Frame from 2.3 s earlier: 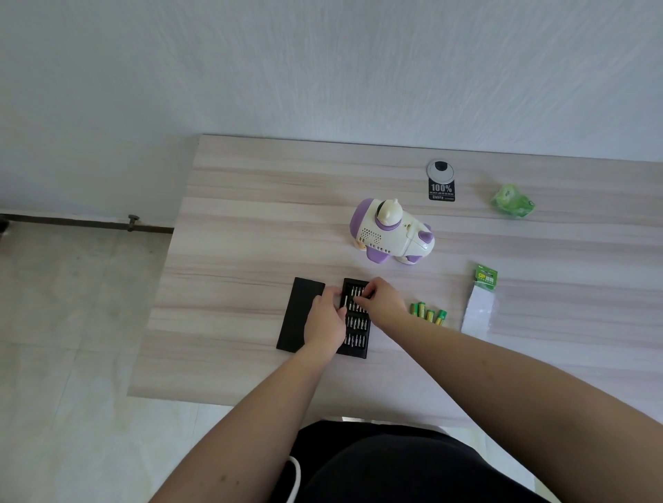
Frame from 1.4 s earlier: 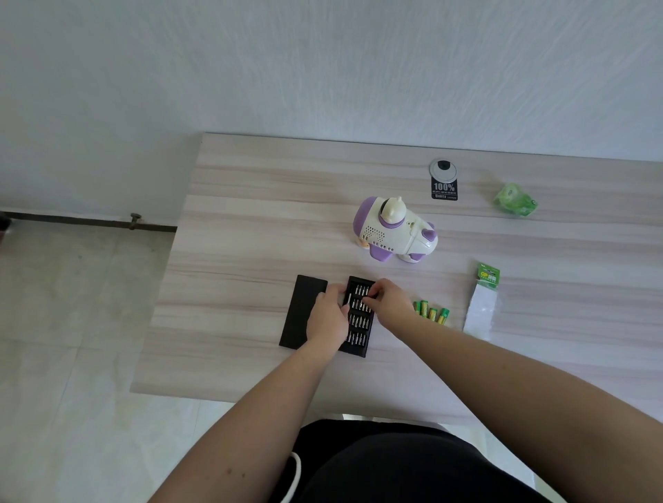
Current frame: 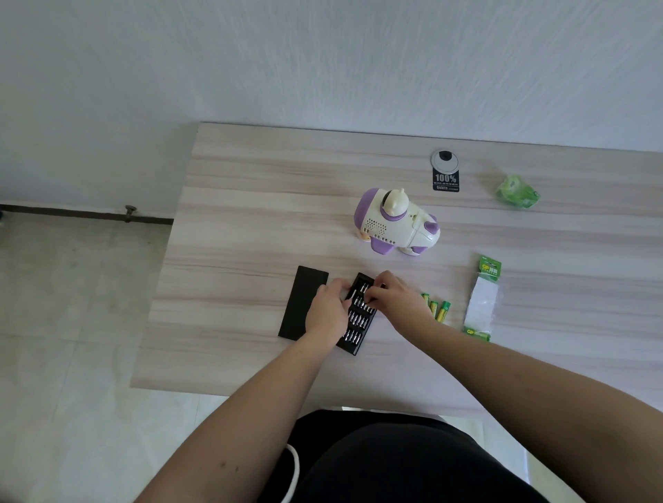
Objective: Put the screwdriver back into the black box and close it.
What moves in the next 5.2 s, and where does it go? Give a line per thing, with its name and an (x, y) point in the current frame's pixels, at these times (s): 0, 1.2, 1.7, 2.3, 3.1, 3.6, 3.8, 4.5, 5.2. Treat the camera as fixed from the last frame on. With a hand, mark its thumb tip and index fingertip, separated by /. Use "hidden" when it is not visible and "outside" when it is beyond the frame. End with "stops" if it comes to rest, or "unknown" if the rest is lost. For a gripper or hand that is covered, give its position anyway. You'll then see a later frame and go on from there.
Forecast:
left hand: (346, 297)/(349, 286) (347, 296)/(348, 288) (347, 297)/(348, 288) (346, 297)/(348, 288) (346, 298)/(347, 286) (346, 296)/(347, 287) (347, 297)/(345, 287) (348, 346)/(346, 303) (347, 347)/(346, 304)
right hand: (372, 304)/(370, 300) (363, 297)/(363, 296) (365, 299)/(362, 295) (364, 301)/(361, 292) (359, 299)/(375, 314) (360, 300)/(379, 309) (363, 298)/(383, 311) (363, 296)/(371, 274) (359, 307)/(367, 275)

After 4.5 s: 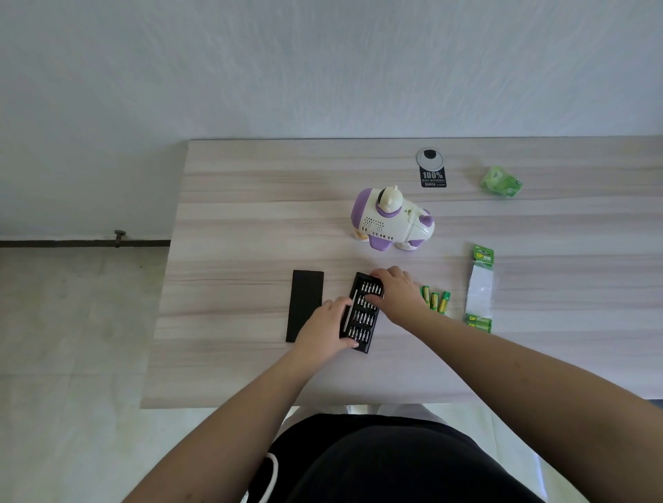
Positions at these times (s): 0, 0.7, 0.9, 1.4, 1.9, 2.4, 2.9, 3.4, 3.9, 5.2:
black screwdriver bit tray: (363, 312) (360, 314) (359, 315) (359, 315) (358, 316) (361, 315) (362, 309) (368, 311) (385, 302) (424, 258)
black box sleeve: (305, 305) (305, 305) (305, 305) (305, 305) (305, 305) (305, 305) (305, 305) (309, 301) (307, 294) (328, 265)
left hand: (356, 344)/(350, 303) (356, 345)/(350, 303) (354, 347)/(351, 304) (354, 345)/(351, 304) (352, 348)/(351, 306) (351, 344)/(353, 302) (343, 336)/(339, 307) (319, 296)/(303, 283) (315, 308)/(298, 274) (320, 282)/(346, 233)
right hand: (367, 294)/(372, 272) (363, 305)/(368, 273) (362, 307)/(370, 275) (362, 305)/(369, 274) (362, 308)/(369, 276) (366, 306)/(377, 274) (379, 272)/(394, 285) (387, 286)/(393, 298) (418, 292)/(408, 292) (484, 242)/(457, 244)

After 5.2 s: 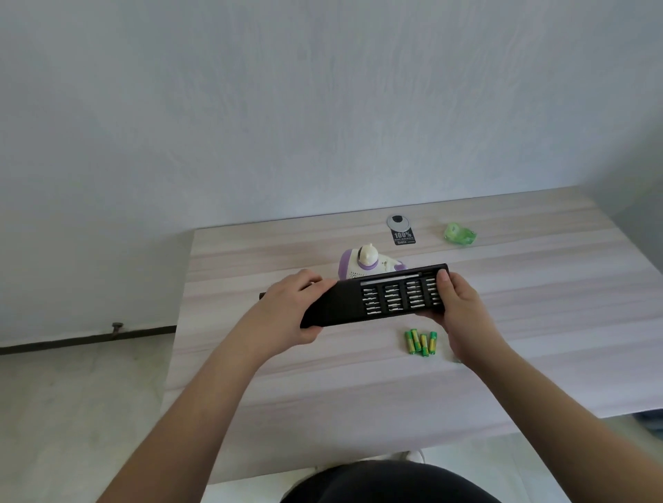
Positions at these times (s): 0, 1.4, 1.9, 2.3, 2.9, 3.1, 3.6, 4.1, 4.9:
black screwdriver bit tray: (399, 294) (440, 279) (446, 279) (447, 278) (453, 275) (458, 271) hidden hidden hidden
black box sleeve: (321, 305) (371, 280) (382, 283) (392, 283) (415, 281) (417, 282) (418, 283) (426, 294) (402, 347)
left hand: (317, 324)/(333, 280) (324, 248)/(323, 246) (334, 260)/(346, 261) (345, 258)/(354, 261) (370, 264)/(373, 256) (387, 277)/(383, 255) (392, 285)/(383, 271) (407, 295)/(396, 288) (395, 344)/(391, 354)
right hand: (441, 273)/(423, 279) (478, 258)/(459, 258) (491, 244)/(451, 255) (486, 244)/(442, 253) (449, 251)/(432, 255) (427, 282)/(436, 252) (431, 277)/(432, 263) (446, 283)/(439, 273) (409, 320)/(408, 315)

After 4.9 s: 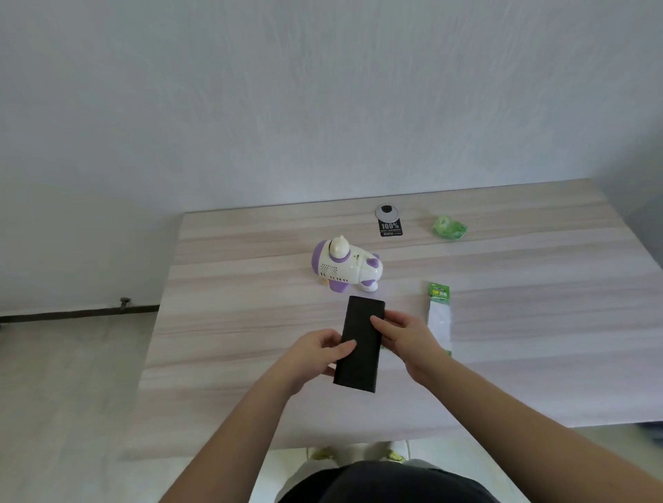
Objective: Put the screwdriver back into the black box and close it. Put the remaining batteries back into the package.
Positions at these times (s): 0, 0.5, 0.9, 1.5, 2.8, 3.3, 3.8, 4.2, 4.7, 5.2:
black box sleeve: (359, 343) (313, 348) (311, 348) (311, 339) stops
green and yellow battery: (397, 338) (397, 338) (397, 338) (397, 338) (392, 335) (403, 324) (407, 318) (427, 318) (465, 317) (486, 313)
green and yellow battery: (406, 337) (406, 337) (406, 337) (406, 337) (395, 336) (407, 327) (411, 323) (425, 330) (462, 327) (480, 321)
left hand: (354, 339)/(349, 349) (307, 353)/(303, 354) (307, 349)/(296, 356) (352, 352)/(349, 348) (385, 348)/(388, 324) (388, 345)/(384, 316) (408, 322)/(404, 321) (427, 327)/(419, 318) (459, 341)/(446, 314) (452, 340)/(418, 320)
right hand: (371, 317)/(372, 311) (365, 334)/(358, 339) (375, 347)/(366, 351) (414, 337)/(412, 341) (390, 345)/(396, 324) (399, 335)/(405, 315) (402, 331)/(407, 311) (429, 317)/(427, 314) (462, 319)/(465, 318) (486, 316)/(487, 315)

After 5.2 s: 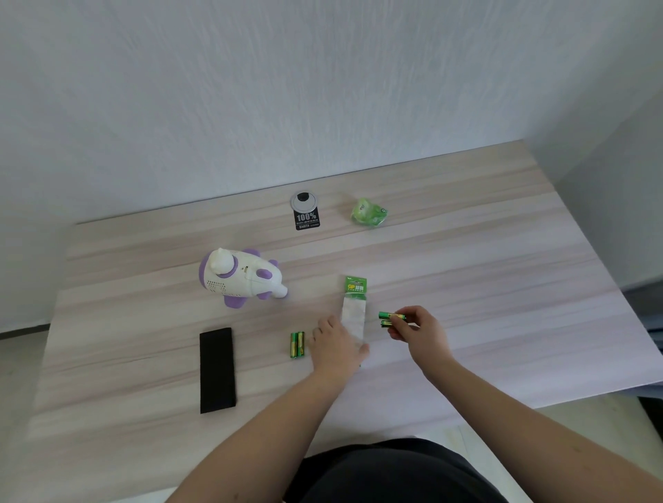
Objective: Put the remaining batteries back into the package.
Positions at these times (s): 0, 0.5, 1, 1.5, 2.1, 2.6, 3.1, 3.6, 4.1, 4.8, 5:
clear and green battery package: (353, 317) (349, 301) (300, 264) (239, 273) (206, 290) (206, 287) (214, 280) (228, 283) (225, 277) (238, 280) (242, 276)
green and yellow battery: (393, 316) (390, 304) (312, 275) (227, 293) (186, 324) (187, 327) (213, 311) (219, 325) (224, 317) (235, 319) (244, 311)
green and yellow battery: (390, 324) (387, 313) (311, 289) (229, 307) (202, 321) (207, 319) (240, 336) (254, 345) (232, 297) (224, 310) (232, 302)
left hand: (367, 342)/(333, 323) (360, 323)/(339, 303) (290, 271)/(288, 258) (211, 284)/(226, 263) (174, 303)/(185, 279) (172, 298)/(185, 275) (183, 291)/(200, 273) (200, 291)/(210, 272) (196, 289)/(213, 267) (213, 298)/(221, 274) (219, 294)/(229, 273)
right hand: (395, 317)/(396, 316) (392, 305)/(394, 304) (314, 282)/(318, 273) (229, 305)/(225, 283) (187, 320)/(183, 302) (209, 308)/(195, 297) (236, 309)/(212, 295) (253, 315)/(226, 317) (243, 294)/(225, 290) (227, 304)/(236, 301) (243, 293)/(239, 288)

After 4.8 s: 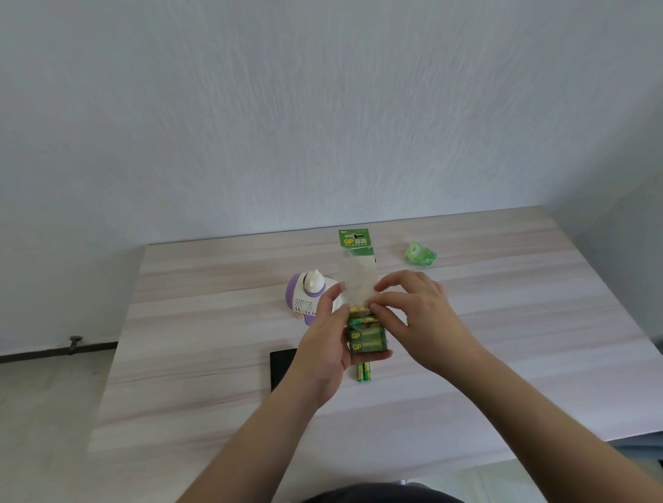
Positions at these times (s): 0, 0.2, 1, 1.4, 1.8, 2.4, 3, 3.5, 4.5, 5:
clear and green battery package: (362, 290) (362, 288) (335, 301) (321, 310) (327, 314) (362, 310) (358, 307) (335, 308) (270, 332) (285, 338)
green and yellow battery: (360, 371) (360, 371) (360, 371) (360, 371) (360, 371) (360, 371) (360, 371) (360, 371) (358, 367) (329, 346)
green and yellow battery: (367, 370) (367, 370) (367, 370) (375, 366) (383, 338) (393, 322) (366, 323) (342, 322) (274, 344) (284, 352)
green and yellow battery: (364, 322) (367, 316) (342, 330) (329, 342) (332, 344) (364, 343) (365, 342) (345, 342) (280, 365) (289, 373)
green and yellow battery: (362, 311) (365, 306) (342, 320) (329, 330) (333, 334) (366, 332) (363, 331) (344, 331) (280, 354) (290, 361)
left hand: (347, 302)/(354, 282) (348, 300)/(356, 283) (323, 314)/(339, 303) (310, 325)/(326, 315) (317, 329)/(332, 318) (346, 322)/(366, 310) (341, 315)/(363, 307) (324, 318)/(344, 314) (263, 342)/(281, 340) (270, 348)/(292, 347)
right hand: (374, 304)/(366, 306) (380, 297)/(370, 295) (374, 361)/(375, 355) (374, 369)/(378, 361) (386, 344)/(382, 334) (397, 325)/(399, 312) (392, 316)/(382, 310) (371, 322)/(356, 317) (358, 371)/(367, 367) (335, 353)/(330, 343)

